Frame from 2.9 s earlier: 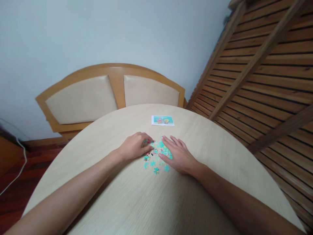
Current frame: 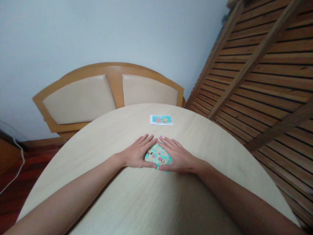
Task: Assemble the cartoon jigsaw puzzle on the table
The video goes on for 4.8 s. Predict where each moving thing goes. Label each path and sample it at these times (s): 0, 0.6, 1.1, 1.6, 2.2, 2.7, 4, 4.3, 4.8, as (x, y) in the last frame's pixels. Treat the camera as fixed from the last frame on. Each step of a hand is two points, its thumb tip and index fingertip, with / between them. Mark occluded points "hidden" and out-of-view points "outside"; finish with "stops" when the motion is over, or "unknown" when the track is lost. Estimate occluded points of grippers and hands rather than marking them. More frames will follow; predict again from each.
pile of turquoise jigsaw pieces: (157, 155) (157, 148) (156, 149) (156, 152) (146, 139) (155, 140) (154, 136) (153, 134) (152, 133)
left hand: (155, 168)/(157, 140) (156, 153)/(154, 137) (151, 171)/(159, 142) (155, 146)/(151, 133) (140, 130)/(141, 125) (157, 148)/(150, 132) (154, 147)/(152, 135) (152, 145)/(154, 139) (156, 149)/(160, 148)
right hand: (158, 170)/(157, 142) (164, 147)/(165, 136) (159, 151)/(160, 135) (154, 168)/(152, 141) (139, 146)/(146, 133) (159, 149)/(164, 134) (159, 148)/(154, 139) (160, 147)/(155, 146) (166, 138)/(162, 136)

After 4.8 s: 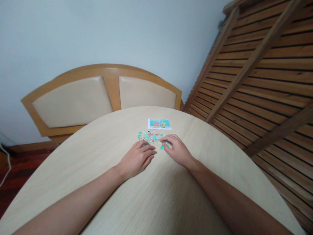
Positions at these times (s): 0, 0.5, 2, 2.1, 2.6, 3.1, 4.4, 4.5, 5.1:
yellow and brown jigsaw piece: (156, 152) (160, 159) (156, 156) (156, 156) (155, 156) (156, 157) hidden hidden (156, 158)
left hand: (154, 157)/(157, 155) (155, 160)/(161, 158) (155, 158)/(156, 158) (155, 158)/(156, 158) (154, 157)/(155, 157) (153, 159)/(157, 160) (156, 161)/(159, 160) (155, 161)/(160, 160) (146, 148)/(149, 147)
right hand: (164, 144)/(160, 142) (163, 146)/(160, 138) (161, 150)/(156, 148) (161, 150)/(156, 149) (160, 154)/(158, 151) (161, 155)/(159, 153) (169, 139)/(165, 135) (167, 142)/(163, 134) (164, 145)/(161, 137)

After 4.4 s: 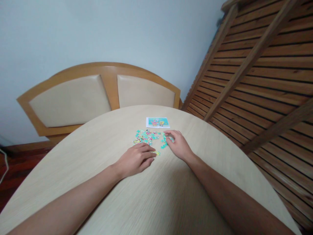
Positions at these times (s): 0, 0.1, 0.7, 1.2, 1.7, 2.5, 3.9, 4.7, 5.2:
yellow patterned jigsaw piece: hidden hidden hidden hidden hidden hidden hidden (142, 140) (151, 151)
left hand: (154, 159)/(158, 158) (153, 159)/(158, 158) (145, 146)/(147, 145) (134, 141)/(137, 140) (137, 142)/(139, 142) (137, 142)/(139, 141) (137, 142)/(138, 141) (138, 142)/(140, 141) (148, 149)/(150, 150)
right hand: (167, 137)/(163, 134) (165, 140)/(162, 132) (162, 143)/(160, 135) (163, 142)/(160, 136) (163, 143)/(160, 136) (163, 143)/(160, 136) (163, 143)/(161, 135) (158, 156)/(154, 146) (157, 154)/(156, 151)

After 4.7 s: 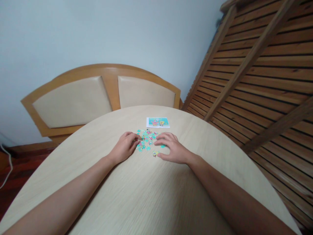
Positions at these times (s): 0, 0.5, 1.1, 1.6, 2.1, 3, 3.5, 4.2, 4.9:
yellow patterned jigsaw piece: (142, 140) (151, 151) (153, 156) (153, 156) (153, 156) (154, 160) stops
left hand: (139, 141)/(141, 140) (149, 148)/(151, 150) (152, 153)/(152, 154) (151, 153)/(152, 156) (152, 157)/(153, 158) (152, 161)/(155, 161) (148, 154)/(152, 152) (140, 145)/(142, 141) (139, 143)/(141, 140)
right hand: (158, 155)/(154, 146) (157, 153)/(156, 151) (156, 154)/(158, 152) (156, 154)/(158, 153) (157, 152)/(159, 153) (156, 153)/(158, 153) (156, 152)/(156, 152) (165, 140)/(163, 139) (163, 141)/(161, 139)

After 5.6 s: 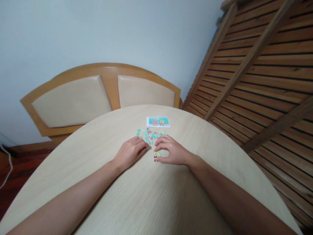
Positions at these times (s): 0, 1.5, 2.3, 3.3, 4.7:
turquoise jigsaw piece: (149, 148) (151, 159) (152, 158) (153, 161) hidden
left hand: (148, 148)/(148, 149) (150, 162)/(153, 155) (153, 162)/(154, 155) (156, 166)/(158, 162) (155, 166)/(158, 164)
right hand: (156, 160)/(155, 154) (156, 160)/(156, 153) (156, 160)/(156, 154) (173, 133)/(169, 132) (174, 134)/(170, 131)

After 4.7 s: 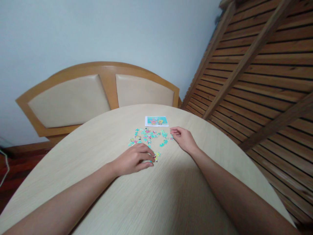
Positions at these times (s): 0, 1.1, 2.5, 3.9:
right hand: (172, 133)/(169, 130) (166, 136)/(165, 137) (166, 143)/(167, 141) (166, 147)/(165, 145)

